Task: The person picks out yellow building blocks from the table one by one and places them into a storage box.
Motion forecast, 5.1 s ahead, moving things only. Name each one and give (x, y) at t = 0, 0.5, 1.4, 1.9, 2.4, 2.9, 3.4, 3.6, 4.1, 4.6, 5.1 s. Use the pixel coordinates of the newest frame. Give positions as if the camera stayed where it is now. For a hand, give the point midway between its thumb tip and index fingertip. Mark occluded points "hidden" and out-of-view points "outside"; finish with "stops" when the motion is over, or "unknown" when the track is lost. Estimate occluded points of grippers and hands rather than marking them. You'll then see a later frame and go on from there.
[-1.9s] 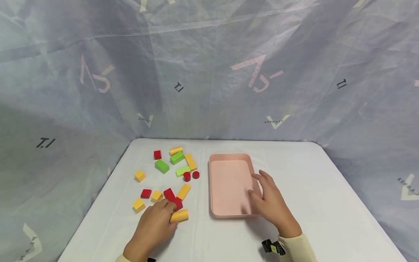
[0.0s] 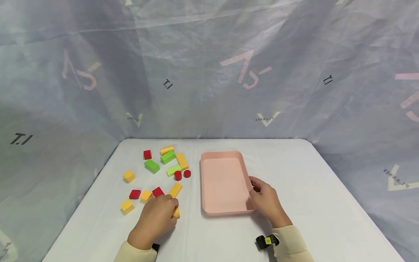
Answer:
yellow cylinder block: (177, 213) (183, 199) (206, 176) (220, 179) (221, 188) (223, 193) (222, 197) (221, 197) (215, 197) stops
left hand: (176, 216) (185, 201) (208, 177) (221, 179) (220, 188) (221, 195) (218, 199) (218, 199) (217, 193) (204, 183) (193, 183)

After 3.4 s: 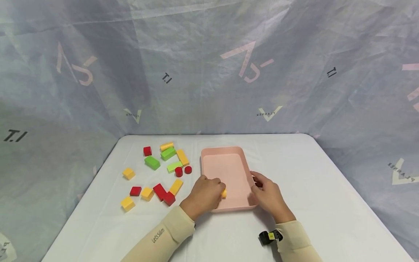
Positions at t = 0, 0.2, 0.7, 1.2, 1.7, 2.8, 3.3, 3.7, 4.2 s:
flat yellow rectangular block: (176, 186) (176, 186) (176, 186) (176, 186) (176, 186) (176, 186) (181, 185) (182, 183) (187, 177)
left hand: (220, 195) (220, 196) (219, 189) (205, 180) (195, 179) (179, 188) (178, 188) (179, 188) (187, 178)

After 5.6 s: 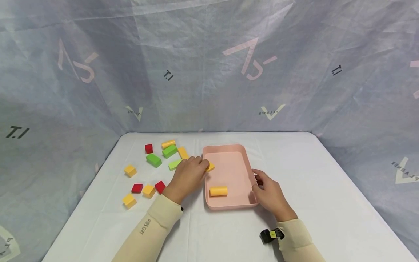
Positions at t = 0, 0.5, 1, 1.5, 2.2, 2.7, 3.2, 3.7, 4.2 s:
flat yellow rectangular block: (210, 167) (215, 171) (218, 176) (218, 179) stops
left hand: (206, 169) (211, 174) (214, 180) (215, 180) (213, 182) stops

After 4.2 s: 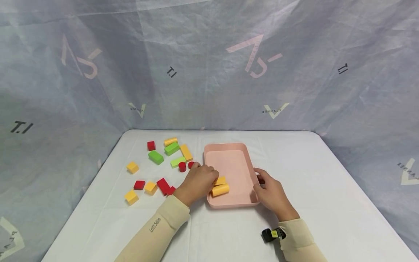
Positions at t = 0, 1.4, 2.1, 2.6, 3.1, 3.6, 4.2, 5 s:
left hand: (214, 184) (194, 164) (169, 155) (153, 155) (142, 156) (135, 158) (136, 162) (136, 165)

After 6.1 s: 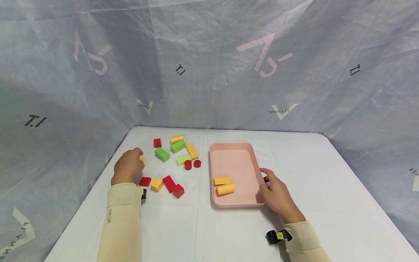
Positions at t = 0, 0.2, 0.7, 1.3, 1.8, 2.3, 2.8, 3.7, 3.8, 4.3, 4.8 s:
yellow cube block: (142, 159) (143, 156) (152, 152) (158, 150) (164, 148) (169, 149) (177, 150) (186, 151) (188, 151) (195, 154) (200, 157)
left hand: (141, 160) (143, 157) (151, 152) (157, 151) (163, 149) (169, 149) (178, 149) (186, 151) (188, 152) (194, 155) (199, 157)

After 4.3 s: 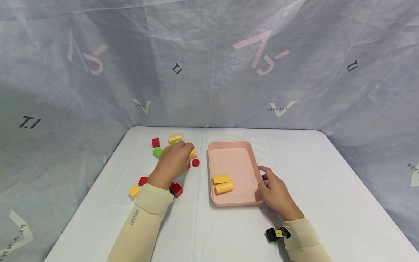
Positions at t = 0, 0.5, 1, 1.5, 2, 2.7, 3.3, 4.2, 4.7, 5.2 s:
yellow cube block: (192, 153) (197, 156) (202, 158) (207, 162) (213, 166) (219, 170) (222, 174) (222, 180) stops
left hand: (192, 154) (197, 156) (203, 158) (207, 161) (213, 167) (218, 171) (221, 175) (221, 180) stops

